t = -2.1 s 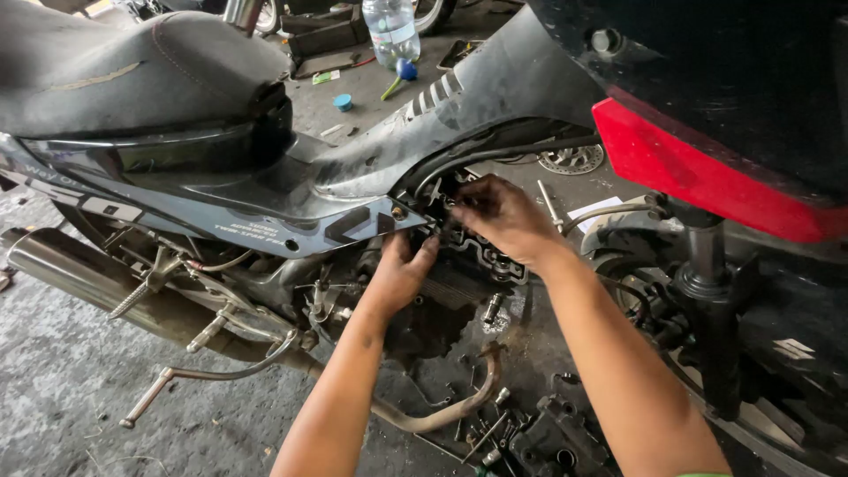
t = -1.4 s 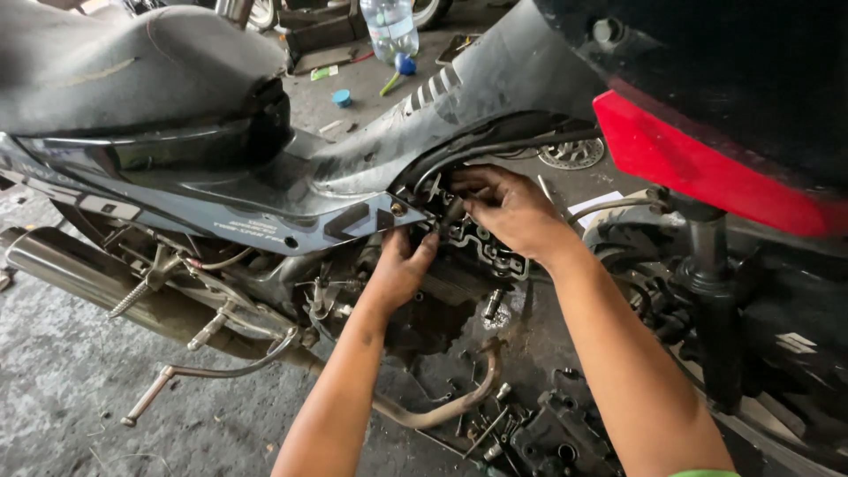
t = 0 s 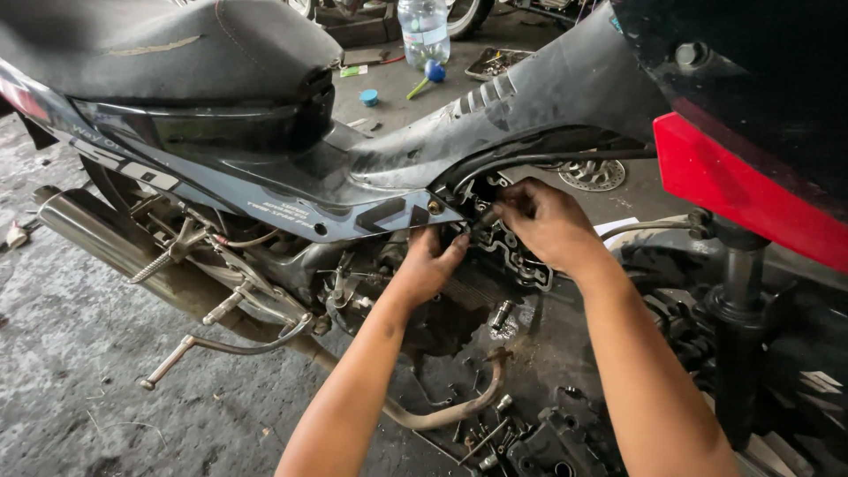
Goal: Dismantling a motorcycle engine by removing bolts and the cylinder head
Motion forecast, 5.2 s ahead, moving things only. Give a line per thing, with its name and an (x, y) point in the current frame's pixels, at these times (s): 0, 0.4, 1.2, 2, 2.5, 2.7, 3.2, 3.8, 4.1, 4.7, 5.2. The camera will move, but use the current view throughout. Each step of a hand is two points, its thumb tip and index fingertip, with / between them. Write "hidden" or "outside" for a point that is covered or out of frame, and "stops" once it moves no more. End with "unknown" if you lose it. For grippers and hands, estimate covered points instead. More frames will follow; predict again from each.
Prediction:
dark metal socket wrench: (488, 219) (485, 218) (488, 217) (486, 217) (491, 223) (496, 214) (501, 213) (496, 211) (498, 212) (511, 209) (505, 210)
left hand: (467, 242)/(452, 215) (466, 242)/(451, 214) (465, 246)/(453, 218) (470, 242)/(457, 223) (474, 238)/(454, 215) (459, 224)/(449, 211) (455, 224)/(454, 231) stops
right hand: (498, 207)/(502, 200) (489, 206)/(499, 203) (492, 210)/(486, 196) (492, 206)/(495, 190) (492, 211)/(494, 192) (503, 197)/(508, 197) (502, 201)/(495, 186) (500, 197)/(514, 187) (507, 212)/(492, 199) (501, 208)/(511, 197) (504, 201)/(520, 204)

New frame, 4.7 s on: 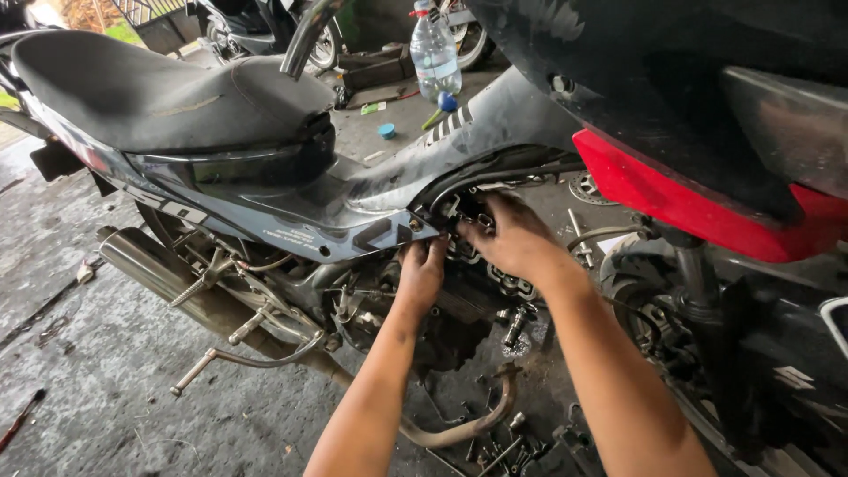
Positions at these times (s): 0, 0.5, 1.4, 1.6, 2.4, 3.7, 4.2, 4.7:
right hand: (467, 222)/(483, 212) (472, 215)/(493, 218) (466, 222)/(488, 217) (464, 218)/(486, 230) (472, 211)/(491, 223) (483, 245)/(478, 245) (475, 242)/(477, 240) (465, 239)/(470, 230)

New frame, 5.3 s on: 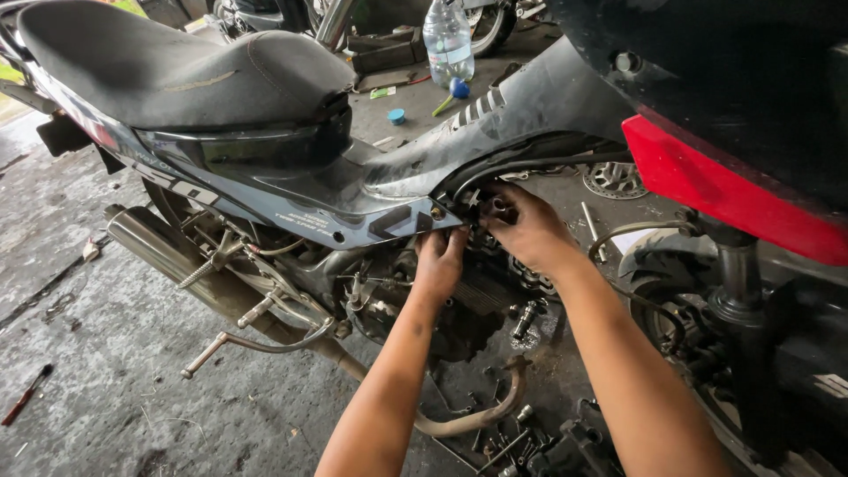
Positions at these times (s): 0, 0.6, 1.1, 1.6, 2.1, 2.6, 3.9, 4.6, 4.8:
dark metal socket wrench: (497, 208) (492, 221) (488, 223) (489, 225) (484, 228) (491, 218) (494, 220) (488, 217) (487, 223)
right hand: (484, 218)/(489, 193) (483, 230)/(489, 215) (478, 233)/(482, 219) (487, 229)/(482, 223) (492, 240)/(484, 240) (485, 234)/(484, 206) (482, 226)/(495, 210) (481, 219)/(492, 207) (484, 242)/(494, 221)

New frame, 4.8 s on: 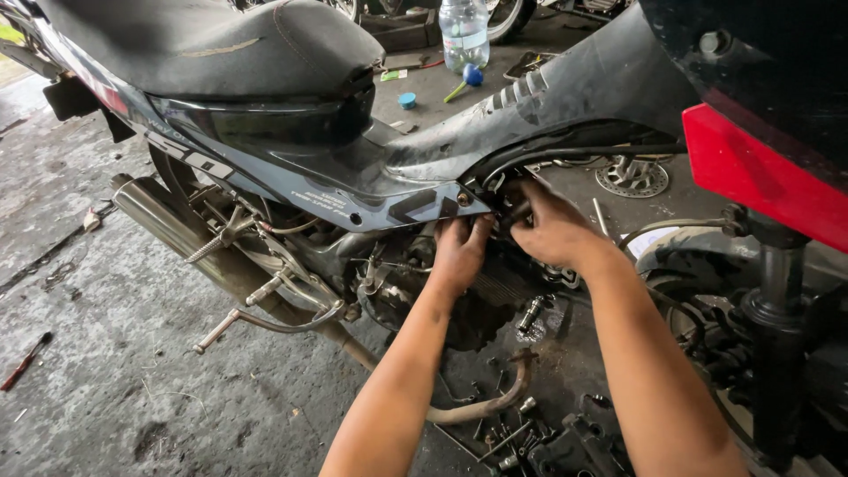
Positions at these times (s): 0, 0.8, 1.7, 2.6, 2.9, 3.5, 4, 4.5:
left hand: (489, 212)/(481, 211) (488, 214)/(478, 210) (488, 216)/(479, 211) (482, 217)/(478, 220) (492, 237)/(467, 213) (488, 264)/(509, 218) (503, 250)/(513, 220) (517, 235)/(512, 233)
right hand: (511, 231)/(521, 211) (514, 212)/(526, 194) (511, 213)/(518, 199) (514, 194)/(527, 197) (521, 219)/(522, 199) (525, 214)/(522, 186) (572, 183)/(566, 183) (544, 209)/(540, 195)

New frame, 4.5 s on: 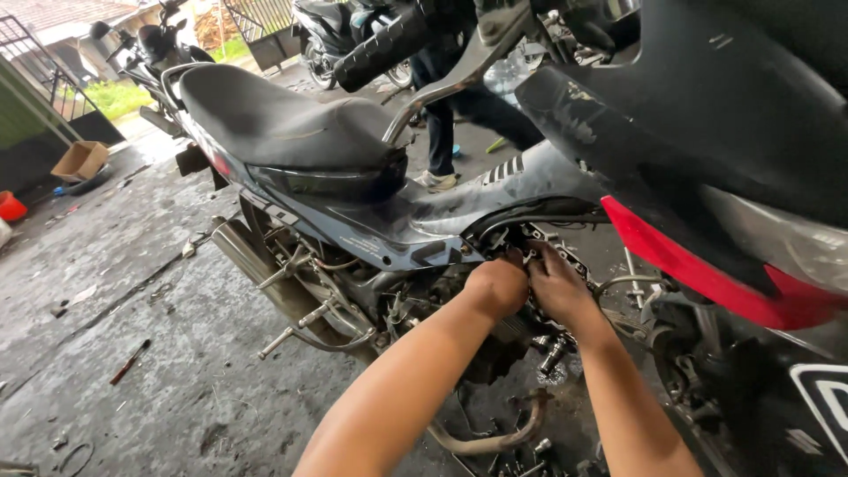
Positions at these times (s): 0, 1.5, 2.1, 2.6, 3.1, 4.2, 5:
dark metal socket wrench: hidden hidden hidden (535, 244) (528, 244) (520, 253) (514, 255)
left hand: (516, 275)/(515, 273) (512, 275)/(517, 260) (517, 287)/(514, 261) (455, 316)/(442, 287) (457, 331)/(442, 297) (462, 332)/(444, 299) (463, 323)/(444, 300)
right hand: (527, 255)/(531, 243) (544, 242)/(549, 246) (558, 251)/(557, 235) (533, 245)/(535, 233) (510, 248)/(529, 245) (516, 261)/(526, 247) (511, 262)/(532, 228)

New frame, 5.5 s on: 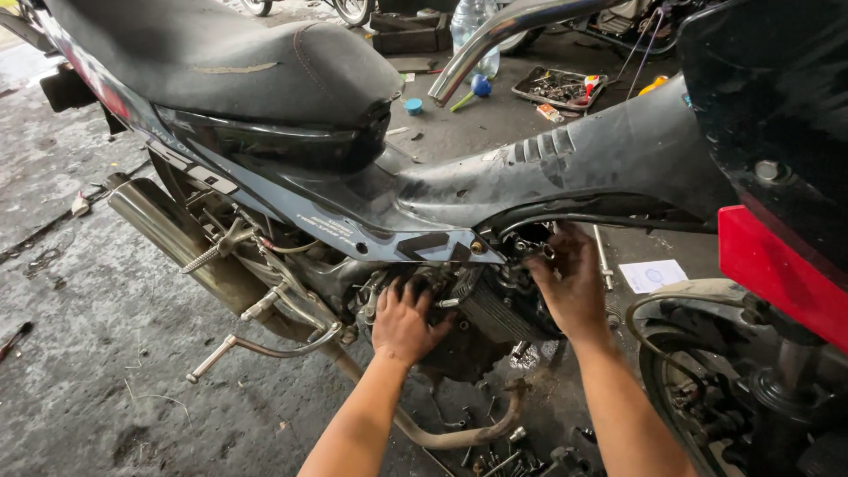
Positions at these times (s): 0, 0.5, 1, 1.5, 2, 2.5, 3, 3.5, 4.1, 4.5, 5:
right hand: (529, 264)/(563, 230) (523, 258)/(552, 238) (525, 254)/(548, 253) (523, 238)/(545, 256) (518, 252)/(531, 251) (517, 255)/(527, 255) (524, 235)/(542, 259) (527, 240)/(540, 249) (508, 263)/(522, 257) (509, 246)/(531, 251) (547, 233)/(548, 234)

